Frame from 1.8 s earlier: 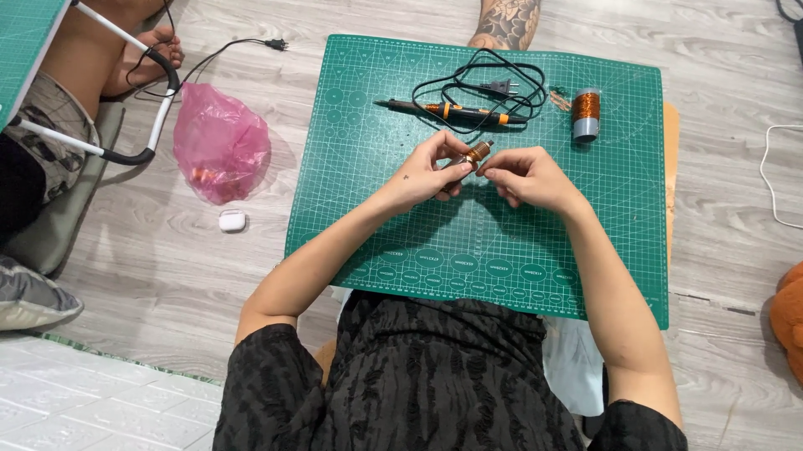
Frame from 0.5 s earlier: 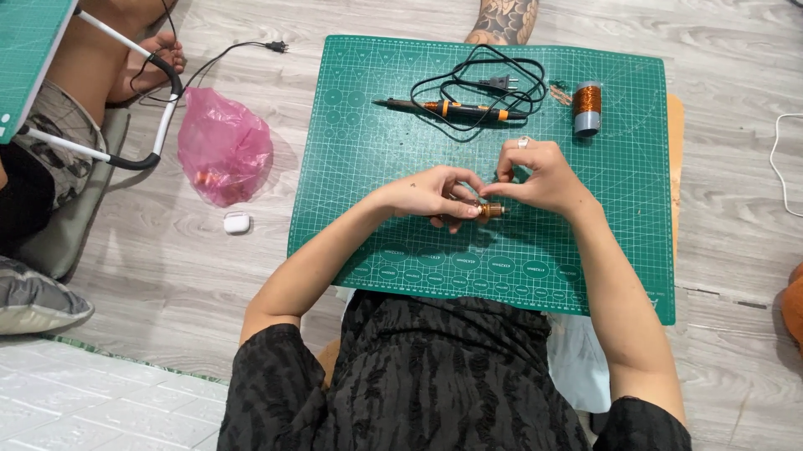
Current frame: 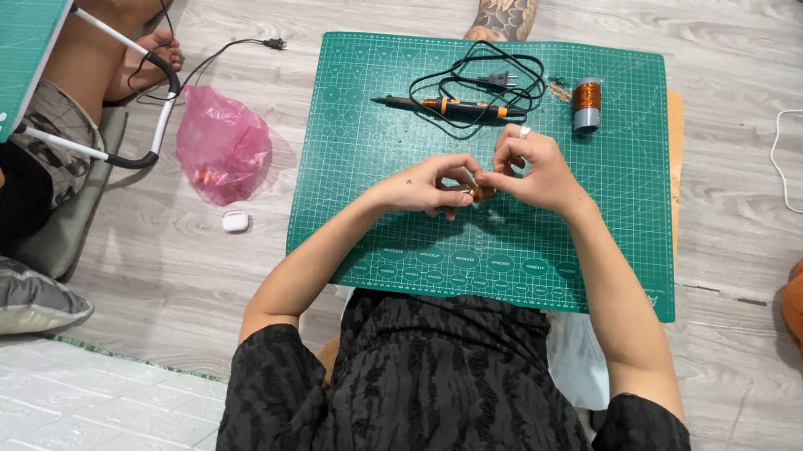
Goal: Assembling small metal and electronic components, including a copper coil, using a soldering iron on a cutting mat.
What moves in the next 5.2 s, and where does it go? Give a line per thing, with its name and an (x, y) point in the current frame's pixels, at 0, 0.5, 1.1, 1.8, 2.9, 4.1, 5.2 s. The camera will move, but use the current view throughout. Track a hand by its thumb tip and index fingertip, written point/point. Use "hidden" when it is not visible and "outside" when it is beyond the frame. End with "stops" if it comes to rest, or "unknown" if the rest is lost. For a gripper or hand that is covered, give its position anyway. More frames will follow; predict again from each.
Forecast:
brown tool wound with copper coil: (457, 195) (446, 151) (447, 145) (449, 168) (457, 216) (464, 202) (423, 135)
left hand: (468, 197)/(478, 183) (459, 148)/(461, 136) (457, 139)/(462, 116) (458, 151)/(475, 143) (475, 213)/(482, 205) (480, 203)/(485, 198) (413, 110)/(435, 117)
right hand: (478, 176)/(499, 177) (491, 155)/(482, 158) (490, 153)/(475, 159) (493, 166)/(484, 164) (479, 194)/(492, 193) (486, 168)/(496, 171) (443, 181)/(441, 170)

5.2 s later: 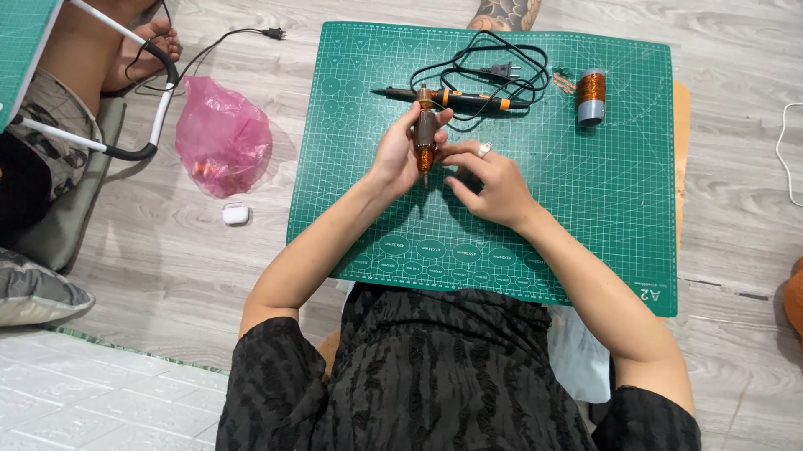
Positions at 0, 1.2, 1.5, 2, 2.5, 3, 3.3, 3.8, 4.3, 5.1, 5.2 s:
brown tool wound with copper coil: (425, 128) (420, 128) (412, 125) (397, 119) (390, 114) (385, 110) (371, 103) (352, 96) (364, 98) (411, 126) (408, 126)
left hand: (415, 102)/(438, 110) (396, 105)/(429, 102) (390, 102)/(417, 101) (378, 99)/(406, 100) (372, 94)/(397, 96) (368, 89)/(394, 91) (358, 82)/(376, 83) (338, 75)/(352, 77) (347, 77)/(367, 80) (390, 100)/(414, 108) (388, 100)/(411, 107)
right hand: (446, 176)/(444, 164) (441, 205)/(446, 209) (453, 183)/(452, 190) (452, 184)/(443, 183) (443, 213)/(436, 222) (449, 207)/(440, 205) (457, 209)/(448, 211) (463, 186)/(442, 178) (454, 198)/(466, 199) (440, 190)/(436, 190) (453, 179)/(445, 182)

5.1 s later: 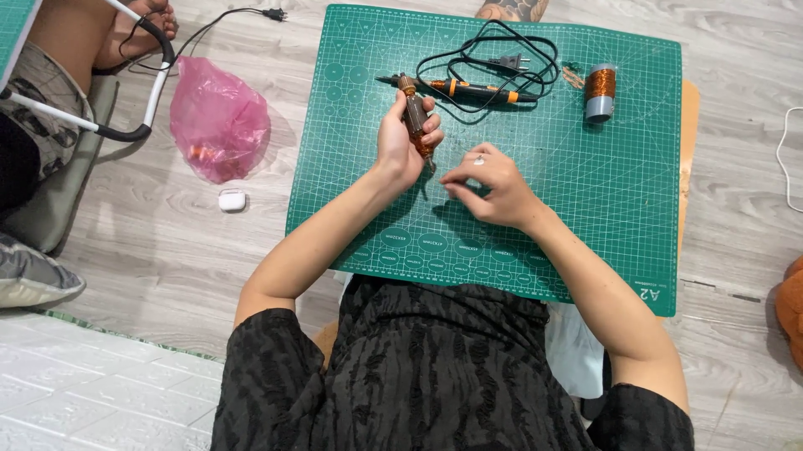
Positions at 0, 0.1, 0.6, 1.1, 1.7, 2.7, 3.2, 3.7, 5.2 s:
brown tool wound with copper coil: (415, 116) (413, 117) (389, 100) (384, 99) (448, 153) (456, 193) (452, 165) (450, 158) (458, 181)
left hand: (395, 89)/(419, 98) (393, 88)/(416, 96) (373, 76)/(395, 82) (376, 72)/(395, 81) (461, 123)/(461, 139) (476, 180)/(469, 185) (470, 164)/(464, 161) (461, 135)/(459, 141) (481, 178)/(475, 170)
right hand: (444, 183)/(440, 183) (458, 171)/(450, 175) (455, 189)/(443, 192) (485, 180)/(483, 177) (478, 148)/(505, 85) (490, 170)/(488, 172) (487, 161)/(480, 164) (494, 162)/(483, 159) (503, 144)/(479, 146)

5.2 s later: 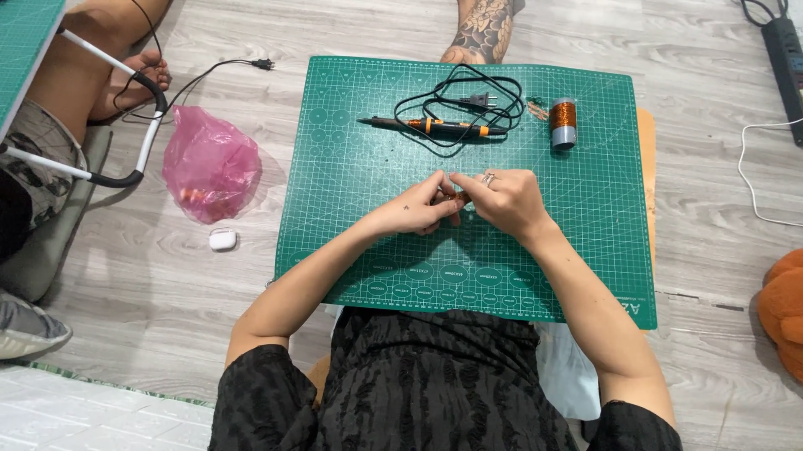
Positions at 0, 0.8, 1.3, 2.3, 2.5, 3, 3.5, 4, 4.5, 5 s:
brown tool wound with copper coil: (437, 207) (433, 175) (445, 209) (433, 178) (432, 173) (438, 176) (443, 191) (446, 222) (444, 205) (433, 167)
left hand: (458, 202)/(452, 196) (444, 167)/(439, 161) (456, 206)/(460, 198) (449, 181)/(445, 167) (446, 174)/(445, 160) (446, 171)/(444, 158) (450, 182)/(446, 158) (460, 220)/(463, 197) (456, 202)/(458, 191) (439, 159)/(439, 151)
right hand: (475, 172)/(453, 174) (467, 178)/(460, 178) (472, 192)/(462, 189) (474, 176)/(468, 178) (477, 181)/(458, 179) (476, 178)/(460, 177) (477, 185)/(463, 175) (464, 200)/(465, 196) (467, 186)/(479, 182) (473, 180)/(458, 177)

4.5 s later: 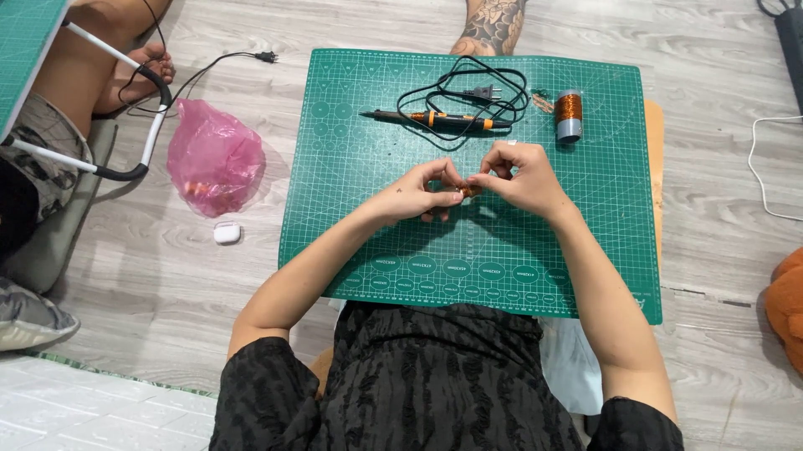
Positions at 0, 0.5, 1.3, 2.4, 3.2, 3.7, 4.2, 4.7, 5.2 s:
brown tool wound with copper coil: (447, 198) (435, 159) (450, 191) (450, 208) (433, 161) (438, 164) (440, 171) (444, 180) (446, 182)
left hand: (459, 195)/(461, 184) (442, 152)/(442, 144) (459, 179)/(445, 138) (461, 207)/(470, 194) (442, 160)/(445, 149) (447, 160)/(448, 147) (450, 161)/(450, 151) (451, 169)/(454, 156) (456, 164)/(457, 163)
right hand: (471, 179)/(483, 175) (476, 172)/(461, 170) (485, 178)/(471, 179) (473, 181)/(489, 179) (472, 174)/(464, 173) (476, 176)/(468, 178) (483, 185)/(470, 180) (482, 185)/(477, 183) (485, 174)/(487, 183)

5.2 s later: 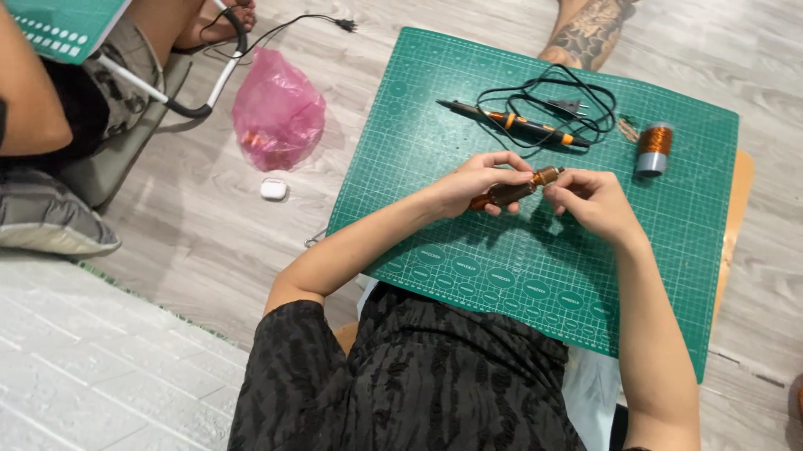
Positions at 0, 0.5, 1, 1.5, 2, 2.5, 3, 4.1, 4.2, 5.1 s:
brown tool wound with copper coil: (512, 190) (520, 202) (514, 222) (516, 226) (510, 214) (511, 198) (510, 178) (504, 189) (503, 190) (510, 192)
left hand: (528, 175)/(527, 175) (532, 181)/(540, 181) (533, 211)/(547, 208) (536, 219)/(547, 215) (529, 206)/(539, 200) (525, 185)/(537, 179) (519, 162)/(530, 153) (521, 170)/(529, 177) (519, 172)/(530, 177) (528, 177)/(536, 182)
right hand: (552, 191)/(552, 200) (558, 187)/(564, 192) (540, 200)/(561, 200) (546, 202)/(564, 203) (550, 209)/(553, 205) (558, 190)/(555, 186) (540, 192)/(535, 185) (546, 192)/(534, 189) (546, 195)/(533, 189) (552, 193)/(545, 190)

